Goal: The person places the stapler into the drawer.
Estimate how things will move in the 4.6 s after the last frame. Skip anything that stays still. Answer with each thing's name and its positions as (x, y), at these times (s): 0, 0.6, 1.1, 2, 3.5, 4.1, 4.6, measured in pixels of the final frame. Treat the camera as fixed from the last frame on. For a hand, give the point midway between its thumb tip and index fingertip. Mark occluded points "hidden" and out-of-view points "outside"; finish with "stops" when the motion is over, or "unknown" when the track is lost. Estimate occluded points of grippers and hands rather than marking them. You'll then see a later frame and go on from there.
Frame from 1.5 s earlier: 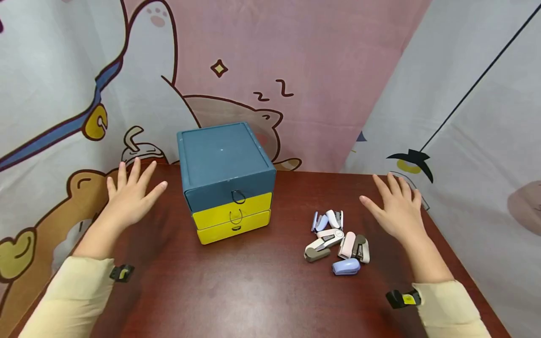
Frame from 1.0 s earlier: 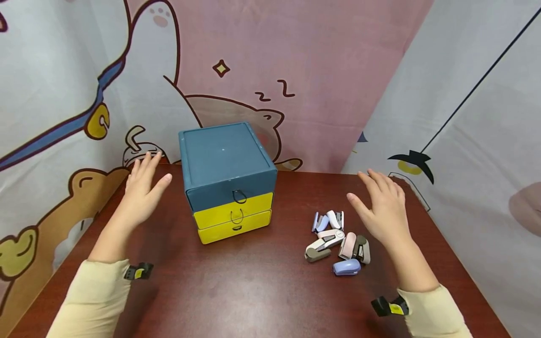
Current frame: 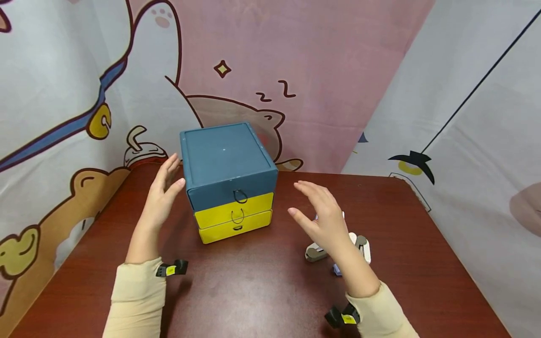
teal plastic drawer: (233, 191) (233, 191) (233, 191) (233, 191) (241, 217) stops
right hand: (299, 198) (275, 203) (262, 205) (245, 206) (254, 238) (258, 240) (278, 231)

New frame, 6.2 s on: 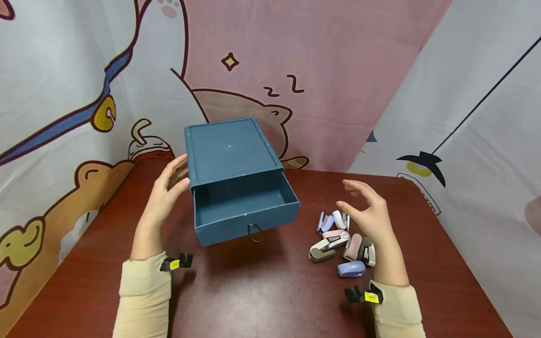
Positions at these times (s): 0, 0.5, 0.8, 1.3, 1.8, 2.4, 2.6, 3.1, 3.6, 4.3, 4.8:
white mini stapler: (341, 220) (341, 220) (341, 220) (341, 220) (341, 220) (342, 218) (344, 217) (346, 215) (349, 209) (350, 201) (337, 194)
right hand: (348, 194) (349, 200) (350, 204) (349, 211) (347, 214) (347, 217) (347, 217) (348, 213) (351, 207) (351, 199) (336, 190)

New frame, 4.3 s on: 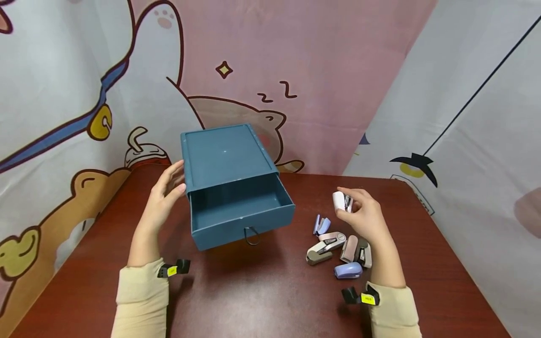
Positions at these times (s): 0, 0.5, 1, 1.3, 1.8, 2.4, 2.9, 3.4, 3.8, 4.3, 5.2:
white mini stapler: (342, 202) (328, 195) (313, 188) (300, 185) (279, 182) (266, 187) (265, 193) (258, 206) stops
right hand: (345, 200) (330, 192) (315, 185) (302, 182) (279, 181) (267, 185) (264, 192) (266, 191) (286, 184) (307, 187) (318, 207)

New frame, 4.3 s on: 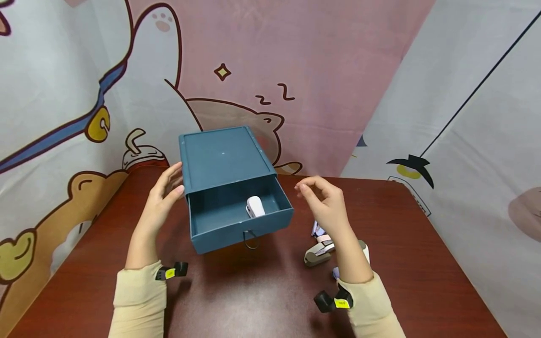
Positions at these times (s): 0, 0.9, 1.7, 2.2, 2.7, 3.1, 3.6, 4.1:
light blue mini stapler: (318, 229) (318, 229) (318, 229) (318, 229) (319, 227) (321, 226) (323, 222) (322, 216)
right hand: (305, 188) (316, 208) (322, 218) (322, 222) (320, 224) (321, 225) (323, 220) (323, 215)

